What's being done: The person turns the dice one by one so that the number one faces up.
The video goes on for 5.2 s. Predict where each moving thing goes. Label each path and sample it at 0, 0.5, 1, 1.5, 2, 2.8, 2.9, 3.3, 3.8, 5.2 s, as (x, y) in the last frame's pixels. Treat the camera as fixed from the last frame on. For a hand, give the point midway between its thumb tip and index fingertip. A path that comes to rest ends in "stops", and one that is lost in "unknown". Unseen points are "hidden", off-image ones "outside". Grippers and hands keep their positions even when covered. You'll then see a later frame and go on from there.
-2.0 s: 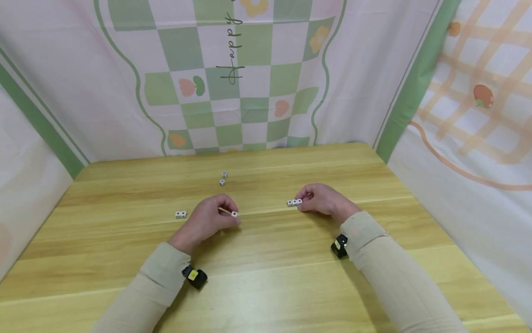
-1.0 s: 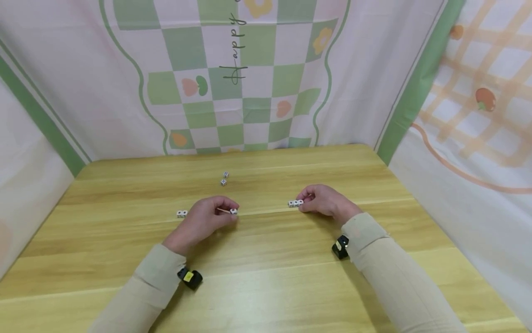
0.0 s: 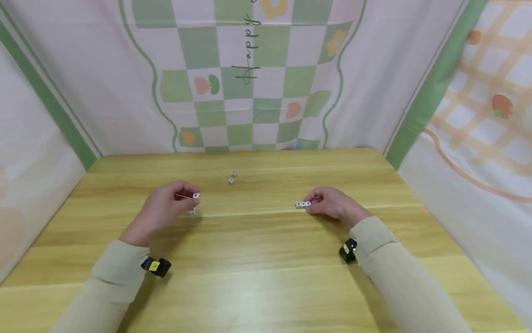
small white die: hidden (178, 198) (177, 207) (182, 209) stops

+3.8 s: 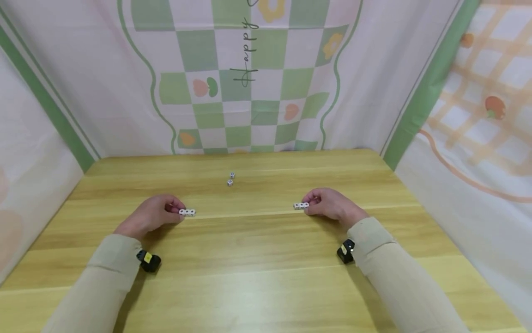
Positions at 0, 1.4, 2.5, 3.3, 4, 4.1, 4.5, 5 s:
right hand: (315, 208) (317, 225) (260, 204) (244, 187) (237, 184) (238, 185) (239, 187) (240, 190)

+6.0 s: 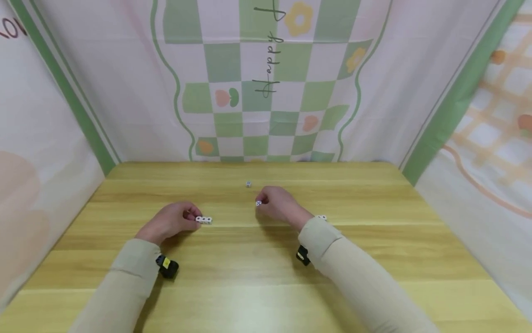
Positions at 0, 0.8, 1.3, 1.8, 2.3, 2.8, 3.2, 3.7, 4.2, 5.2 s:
small white die: (258, 203) (272, 219) (274, 230) (273, 229) (271, 230) (266, 231) (264, 230) stops
right hand: (269, 206) (281, 221) (282, 233) (281, 233) (279, 233) (274, 233) (273, 232) stops

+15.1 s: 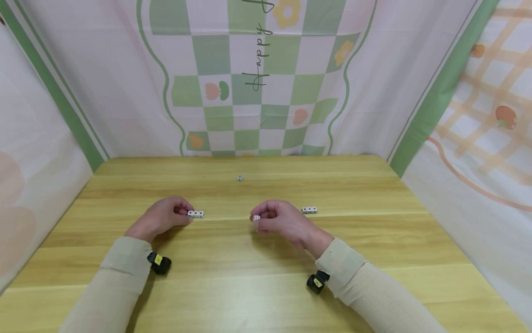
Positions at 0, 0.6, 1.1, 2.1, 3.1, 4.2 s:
small white die: (256, 218) (258, 219) (256, 219) (260, 219) (261, 219) (268, 221)
right hand: (264, 220) (266, 221) (265, 220) (266, 221) (268, 223) (276, 225)

